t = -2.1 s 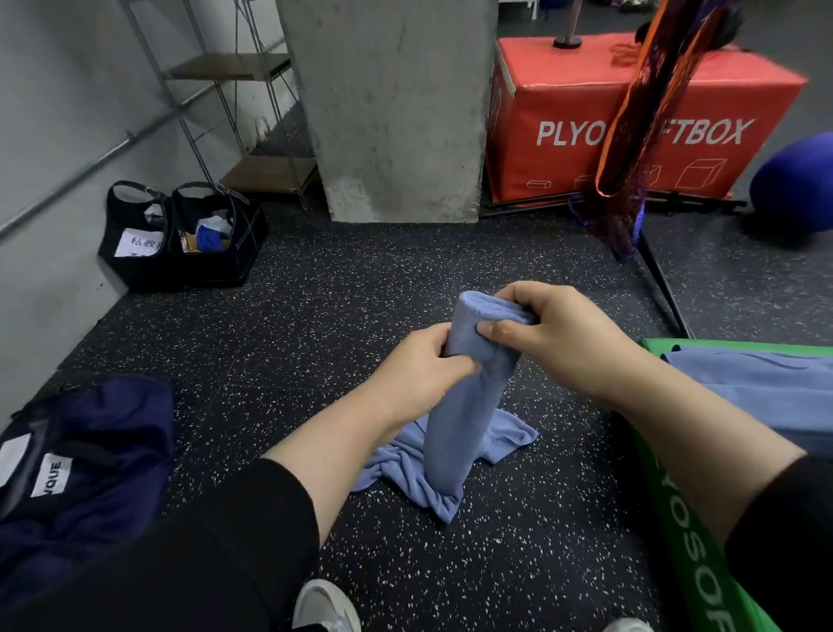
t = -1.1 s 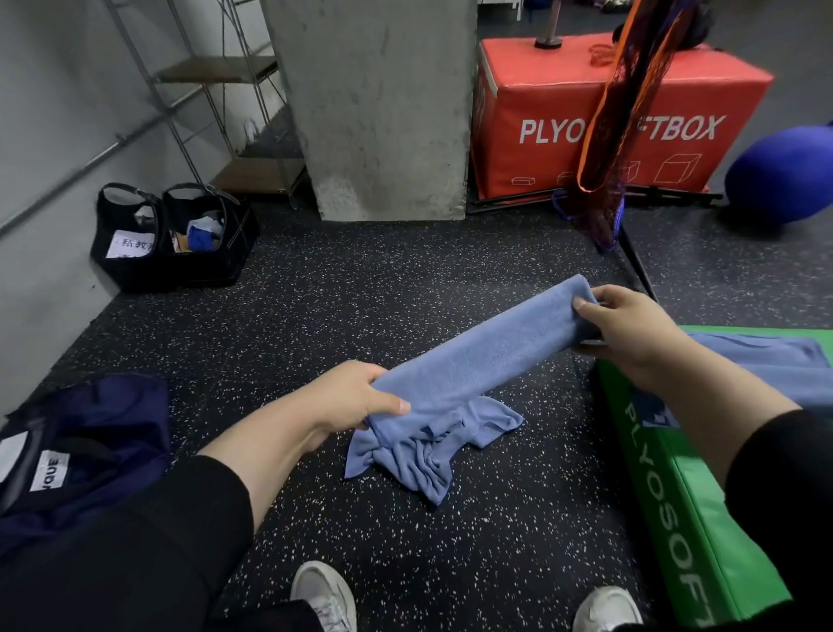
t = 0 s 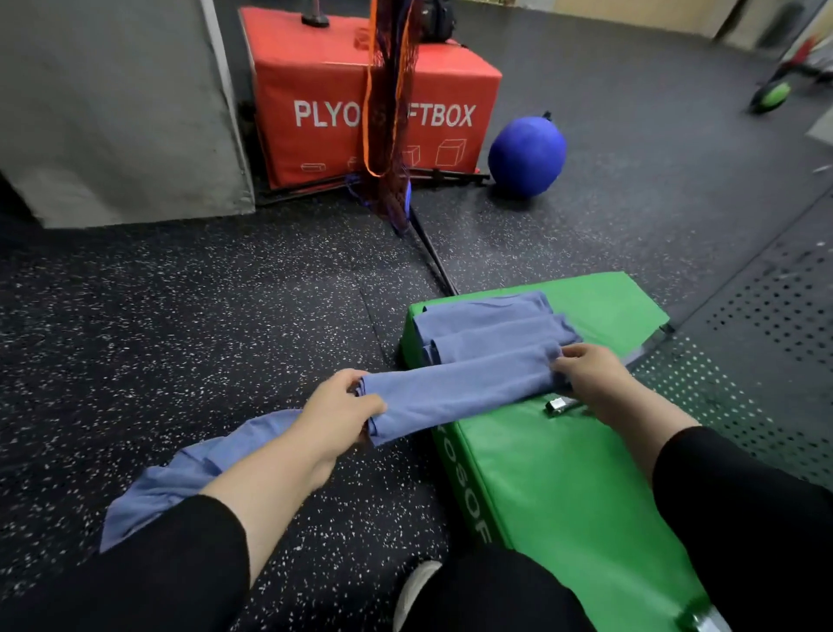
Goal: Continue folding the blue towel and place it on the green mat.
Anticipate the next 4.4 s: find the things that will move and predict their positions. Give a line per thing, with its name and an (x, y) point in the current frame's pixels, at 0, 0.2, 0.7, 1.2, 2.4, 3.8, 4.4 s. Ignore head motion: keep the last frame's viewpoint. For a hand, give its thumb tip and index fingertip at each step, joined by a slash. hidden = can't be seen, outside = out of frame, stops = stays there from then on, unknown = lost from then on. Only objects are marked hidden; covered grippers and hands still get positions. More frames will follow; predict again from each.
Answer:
blue towel: (465, 390) (483, 370) (503, 347) (498, 362) stops
left hand: (381, 407)/(385, 389) (416, 379)/(415, 364) (458, 338)/(440, 322) (488, 378)/(486, 339) (471, 347)/(465, 314) (432, 317)/(418, 307) (367, 284)/(357, 275)
right hand: (552, 372)/(560, 383) (570, 351)/(565, 354) (575, 320)/(580, 312) (524, 333)/(538, 313) (531, 328)/(530, 311) (510, 296)/(503, 288) (440, 268)/(439, 260)

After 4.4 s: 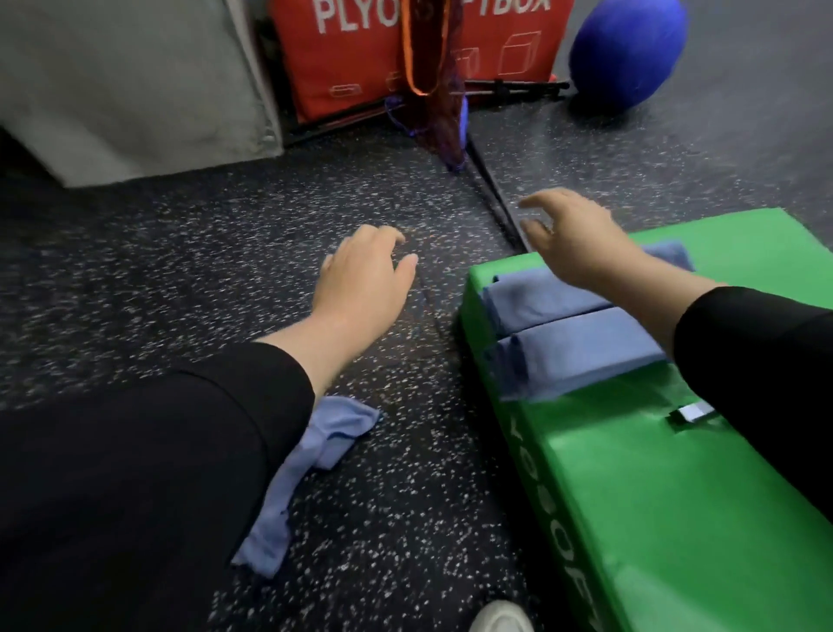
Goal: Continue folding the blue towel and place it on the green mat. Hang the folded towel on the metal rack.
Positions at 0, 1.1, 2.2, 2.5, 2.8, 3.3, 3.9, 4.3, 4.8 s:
blue towel: (302, 463) (224, 491) hidden hidden hidden hidden hidden outside outside
left hand: (412, 251)/(398, 236) (179, 458)/(183, 456) outside outside outside outside outside outside outside
right hand: (524, 220)/(521, 205) (273, 449)/(271, 453) outside outside outside outside outside outside outside

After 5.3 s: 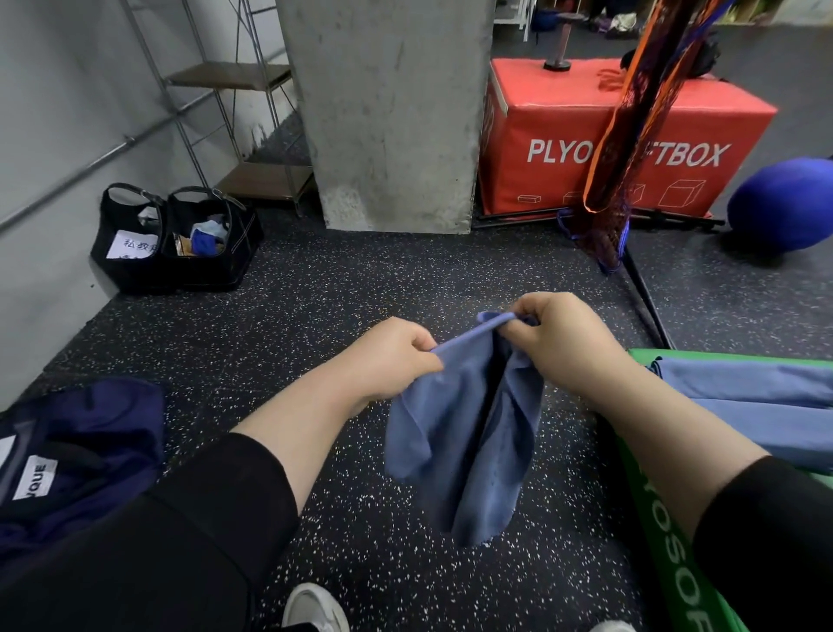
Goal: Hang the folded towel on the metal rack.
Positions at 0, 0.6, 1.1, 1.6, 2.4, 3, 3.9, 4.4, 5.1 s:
blue towel: (466, 424) (464, 429) (458, 375) (445, 398) (458, 417) (492, 404) (460, 395) (448, 394) (460, 399)
left hand: (439, 366)/(437, 371) (448, 343)/(457, 342) (423, 301)/(415, 318) (441, 311)/(433, 326) (480, 326)/(486, 330) (474, 381)/(494, 305) (364, 361)/(366, 366) (348, 320)/(331, 352) (343, 345)/(334, 360)
right hand: (502, 321)/(510, 338) (470, 347)/(483, 362) (497, 347)/(491, 316) (488, 323)/(498, 334) (487, 314)/(461, 328) (507, 338)/(473, 346) (554, 334)/(527, 336) (545, 330)/(544, 336) (554, 333)/(578, 336)

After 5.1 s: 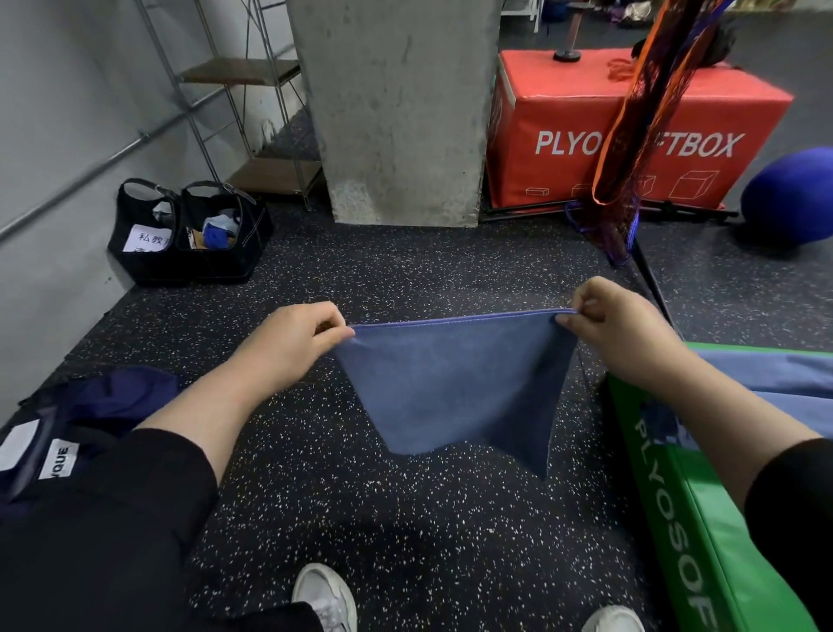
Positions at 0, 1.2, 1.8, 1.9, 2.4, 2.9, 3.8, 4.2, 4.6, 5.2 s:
blue towel: (462, 381) (420, 411) (468, 389) (469, 376) (467, 363) (454, 361) (467, 379) (468, 366) (465, 396) (448, 358)
left hand: (349, 329)/(340, 343) (479, 304)/(450, 318) (424, 374)/(398, 379) (410, 378)/(394, 381) (345, 300)/(355, 307) (352, 289)/(358, 309) (471, 317)/(475, 328) (445, 322)/(455, 309) (452, 344)/(429, 337) (443, 311)/(413, 320)
right hand: (554, 317)/(578, 320) (432, 340)/(452, 344) (530, 290)/(528, 294) (541, 292)/(531, 288) (583, 289)/(563, 297) (569, 300)/(561, 311) (479, 325)/(457, 334) (498, 325)/(473, 325) (513, 318)/(493, 328) (480, 329)/(488, 319)

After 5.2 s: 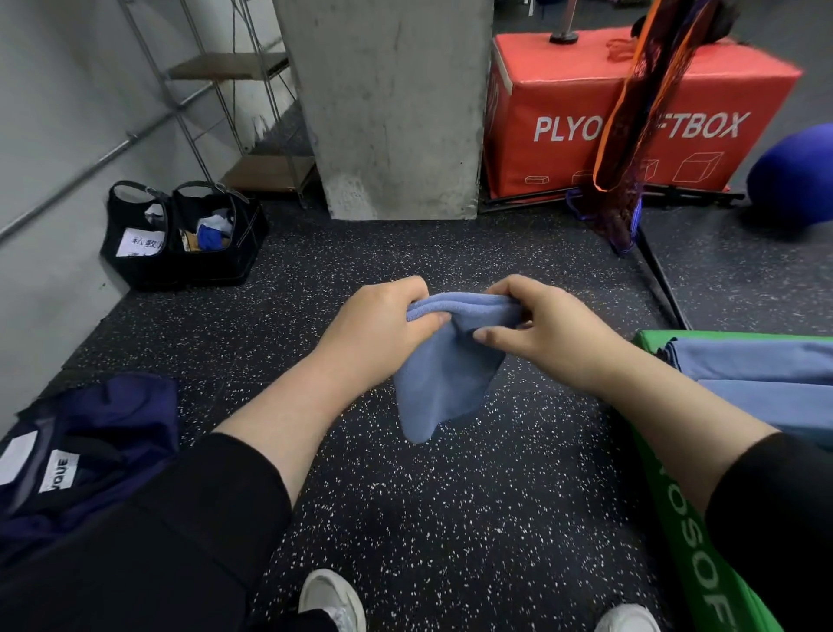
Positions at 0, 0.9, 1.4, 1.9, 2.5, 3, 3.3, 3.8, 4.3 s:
blue towel: (449, 362) (438, 368) (448, 385) (483, 372) (531, 377) (552, 372) (534, 393) (504, 393) (592, 382)
left hand: (442, 312)/(410, 323) (432, 318)/(457, 327) (479, 340)/(474, 339) (471, 430)/(477, 400) (464, 464)/(467, 444) (547, 388)/(551, 366) (550, 379)/(557, 372) (541, 360)/(548, 374) (587, 410)/(568, 309)
right hand: (482, 330)/(490, 319) (446, 325)/(466, 348) (463, 312)/(465, 317) (537, 271)/(527, 275) (631, 282)/(614, 285) (610, 268)/(602, 275) (636, 289)/(641, 282) (560, 388)/(552, 332) (592, 368)/(632, 379)

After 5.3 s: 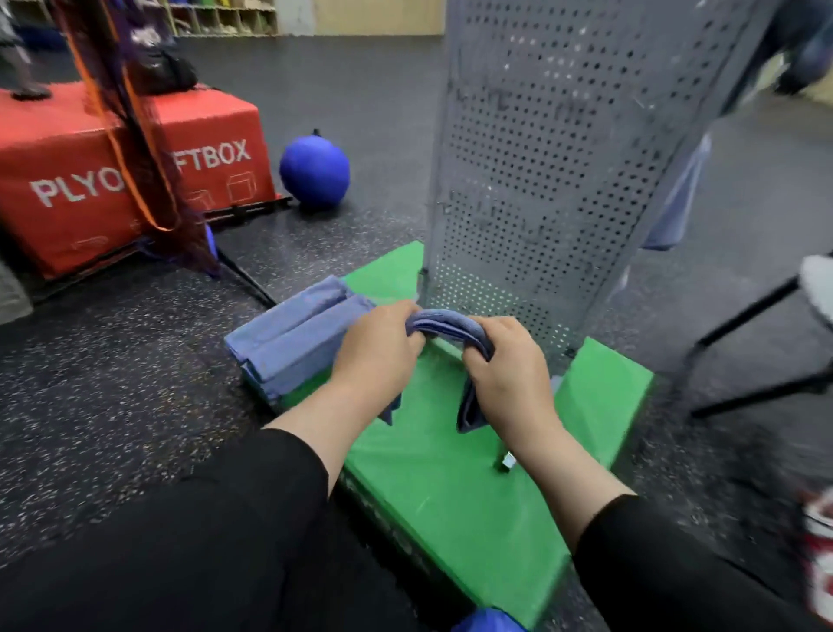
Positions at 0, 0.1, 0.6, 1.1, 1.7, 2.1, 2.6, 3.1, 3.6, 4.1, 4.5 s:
blue towel: (446, 326) (464, 339) (497, 385) (531, 348) (533, 373) (537, 395) (531, 396) (525, 396) (538, 386) stops
left hand: (416, 332)/(420, 324) (444, 339)/(449, 335) (494, 365)/(496, 364) (511, 321)/(515, 317) (501, 350)/(516, 337) (505, 373)/(522, 359) (496, 382)/(513, 358) (486, 377)/(497, 355) (352, 330)/(359, 324) (283, 335)/(283, 340) (304, 330)/(299, 333)
right hand: (472, 351)/(461, 334) (495, 362)/(485, 343) (532, 390)/(523, 369) (551, 346)/(549, 331) (544, 363)/(547, 342) (539, 385)/(547, 361) (509, 395)/(521, 375) (526, 384)/(535, 380) (379, 338)/(380, 325) (339, 352)/(329, 329) (333, 354)/(330, 326)

